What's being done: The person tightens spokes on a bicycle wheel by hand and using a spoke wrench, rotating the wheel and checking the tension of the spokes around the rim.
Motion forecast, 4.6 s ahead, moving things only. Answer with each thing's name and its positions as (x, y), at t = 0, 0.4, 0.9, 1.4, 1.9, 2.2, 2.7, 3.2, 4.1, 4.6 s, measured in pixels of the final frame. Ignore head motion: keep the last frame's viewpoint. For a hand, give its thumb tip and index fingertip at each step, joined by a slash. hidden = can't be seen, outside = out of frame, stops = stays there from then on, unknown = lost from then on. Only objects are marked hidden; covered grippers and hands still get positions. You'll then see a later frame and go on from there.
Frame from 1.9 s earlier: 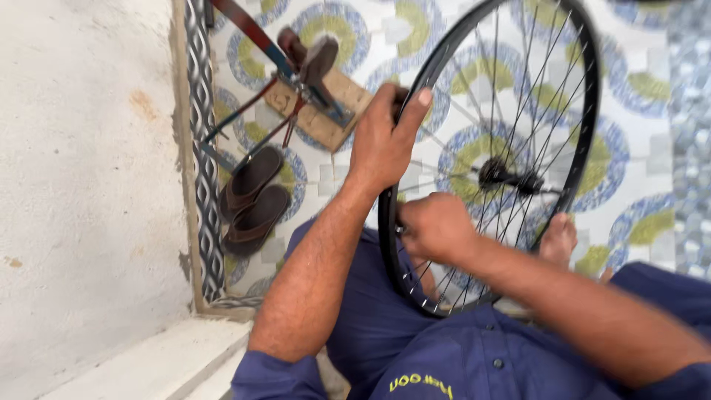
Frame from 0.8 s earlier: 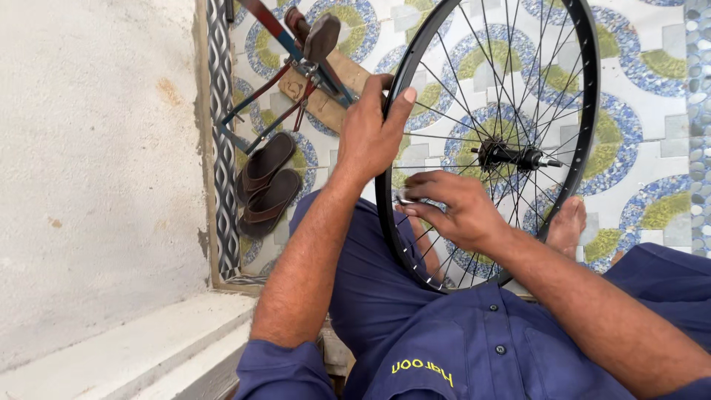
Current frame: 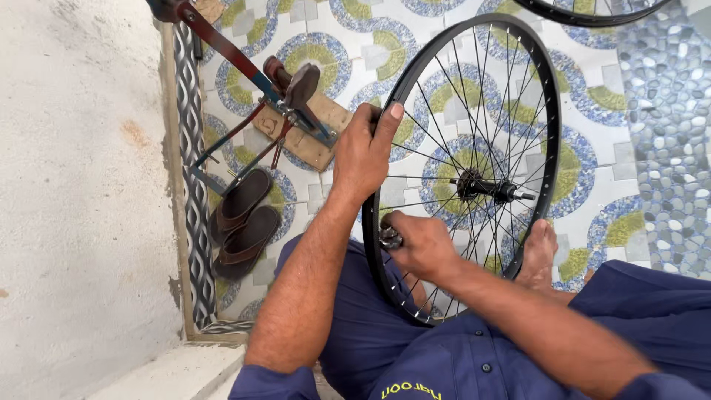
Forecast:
small metal spoke wrench: (389, 238) (389, 241) (389, 246) (392, 250) (394, 247) (394, 250) (384, 252) (393, 244) (389, 232) (390, 234)
left hand: (397, 108)/(384, 129) (394, 112)/(383, 130) (396, 117)/(386, 132) (402, 112)/(392, 132) (405, 111)/(390, 126) (403, 121)/(390, 135) (383, 133)/(380, 138) (403, 106)/(387, 108) (399, 110)/(381, 120) (401, 98)/(390, 111)
right hand: (387, 242)/(387, 221) (380, 245)/(382, 236) (390, 262)/(390, 238) (393, 255)/(386, 236) (399, 265)/(396, 243) (402, 260)/(391, 249) (390, 247)/(379, 226) (390, 255)/(391, 235) (391, 244)/(382, 226) (386, 244)/(393, 221)

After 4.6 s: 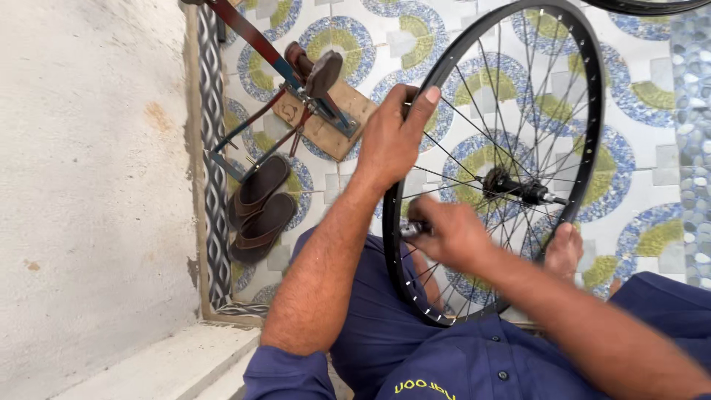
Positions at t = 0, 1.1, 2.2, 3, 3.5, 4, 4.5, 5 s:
black spoked bicycle wheel: (495, 172) (492, 181) (490, 185) (492, 188) (496, 179) (493, 178) (492, 173) (511, 178)
left hand: (434, 91)/(421, 104) (423, 114)/(428, 109) (435, 105)/(425, 114) (433, 109)/(425, 115) (437, 106)/(426, 114) (432, 99)/(419, 114) (432, 99)/(420, 110) (471, 75)/(447, 63)
right hand: (408, 239)/(416, 217) (406, 248)/(407, 232) (411, 258)/(404, 236) (417, 263)/(405, 236) (418, 248)/(413, 235) (409, 250)/(413, 233) (412, 244)/(401, 222) (428, 234)/(423, 227)

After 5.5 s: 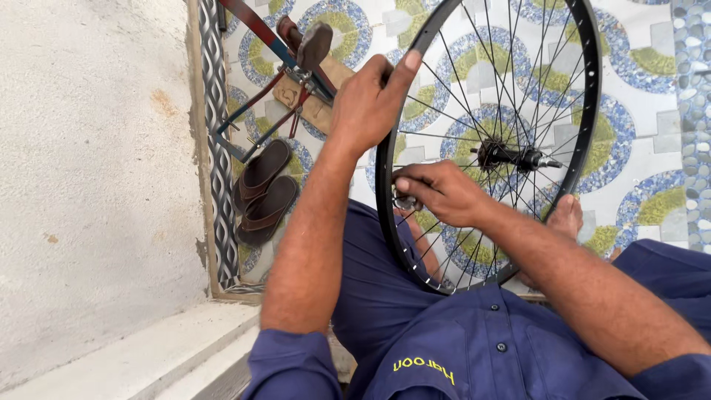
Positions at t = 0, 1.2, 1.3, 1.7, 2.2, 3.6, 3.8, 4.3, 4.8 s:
black spoked bicycle wheel: (491, 142) (485, 133) (484, 135) (481, 140) (478, 134) (475, 136) (477, 136) (480, 140) (483, 137)
left hand: (416, 64)/(392, 86) (415, 50)/(402, 70) (415, 53)/(405, 74) (417, 56)/(408, 71) (417, 57)/(411, 71) (416, 57)/(411, 69) (415, 55)/(412, 65) (417, 60)/(416, 64) (428, 59)/(420, 75)
right hand: (400, 187)/(394, 185) (411, 217)/(421, 200) (410, 205)/(418, 198) (399, 218)/(389, 187) (408, 224)/(406, 206) (399, 222)/(402, 199) (400, 216)/(396, 191) (399, 207)/(401, 202) (407, 218)/(391, 210)

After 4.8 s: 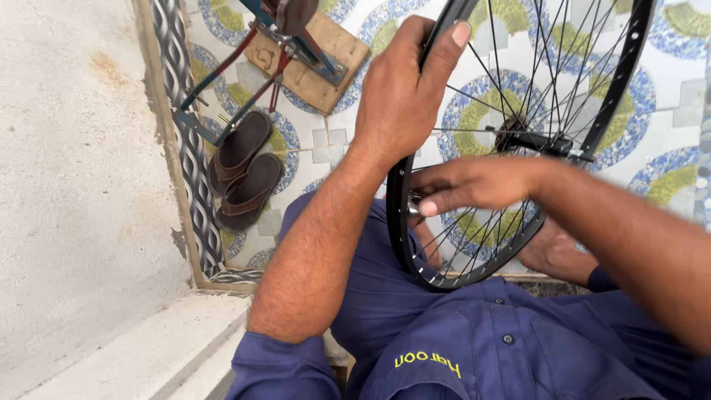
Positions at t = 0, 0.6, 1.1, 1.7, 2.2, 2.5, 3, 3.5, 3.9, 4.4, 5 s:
black spoked bicycle wheel: (515, 126) (514, 125) (517, 129) (526, 115) (524, 132) (516, 119) (507, 127) (506, 126) (501, 127) (509, 127) (506, 119)
small metal spoke wrench: (414, 204) (413, 204) (417, 200) (425, 191) (427, 186) (420, 187) (407, 190) (405, 196) (404, 194) (403, 191) (412, 187)
left hand: (460, 32)/(442, 49) (450, 32)/(434, 51) (453, 36)/(437, 46) (462, 11)/outside (429, 38)/(407, 67) (447, 11)/(423, 30) (441, 21)/(424, 22) (427, 31)/(426, 34) (440, 21)/(424, 22) (443, 21)/(423, 32) (439, 23)/(424, 23)
right hand: (422, 212)/(401, 201) (420, 220)/(419, 202) (418, 220)/(404, 195) (435, 195)/(427, 182) (415, 179)/(404, 164) (404, 184)/(408, 177) (408, 208)/(411, 183) (414, 197)/(410, 177) (401, 201)/(407, 193) (405, 216)/(405, 183) (415, 201)/(410, 175)

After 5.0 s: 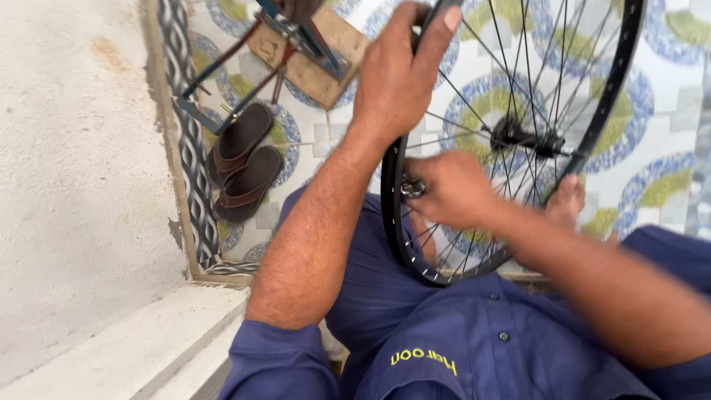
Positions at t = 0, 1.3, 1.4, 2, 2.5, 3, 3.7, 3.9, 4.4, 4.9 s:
black spoked bicycle wheel: (509, 123) (502, 129) (501, 128) (514, 130) (526, 125) (513, 138) (513, 122) (508, 133) (506, 137) (500, 132)
small metal spoke wrench: (412, 188) (404, 195) (403, 199) (410, 192) (416, 186) (416, 187) (445, 174) (415, 187) (404, 201) (398, 201)
left hand: (449, 26)/(433, 26) (452, 29)/(438, 33) (450, 31)/(439, 26) (461, 24)/(442, 25) (470, 25)/(448, 35) (451, 36)/(436, 42) (395, 120)/(379, 124) (412, 71)/(376, 94) (430, 30)/(413, 51) (427, 8)/(419, 21)
right hand: (415, 202)/(410, 176) (410, 206)/(411, 181) (399, 202)/(411, 183) (407, 193)/(418, 187) (421, 208)/(412, 194) (416, 197)/(422, 165) (439, 191)/(446, 172) (417, 195)/(416, 179) (405, 231)/(390, 181) (406, 224)/(403, 205)

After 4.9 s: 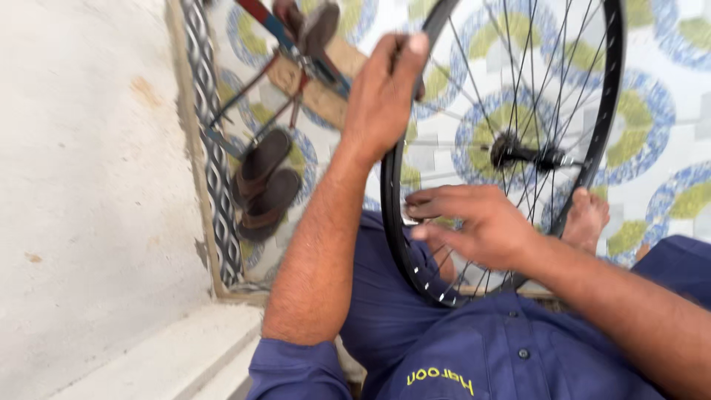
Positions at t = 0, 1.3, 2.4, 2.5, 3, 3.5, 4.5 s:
black spoked bicycle wheel: (504, 141) (508, 142) (506, 138) (506, 145) (503, 150) (492, 144) (483, 148)
small metal spoke wrench: (412, 213) hidden (418, 216) (421, 217) (419, 222) (417, 226) (423, 228)
left hand: (421, 37)/(418, 48) (434, 55)/(426, 51) (438, 53)/(429, 41) (437, 57)/(431, 46) (431, 62)/(424, 55) (433, 65)/(428, 70) (431, 67)/(425, 54)
right hand: (421, 235)/(418, 217) (411, 222)/(412, 215) (426, 225)/(424, 207) (426, 240)/(412, 211) (419, 233)/(420, 227) (420, 230)/(412, 236) (428, 251)/(428, 228)

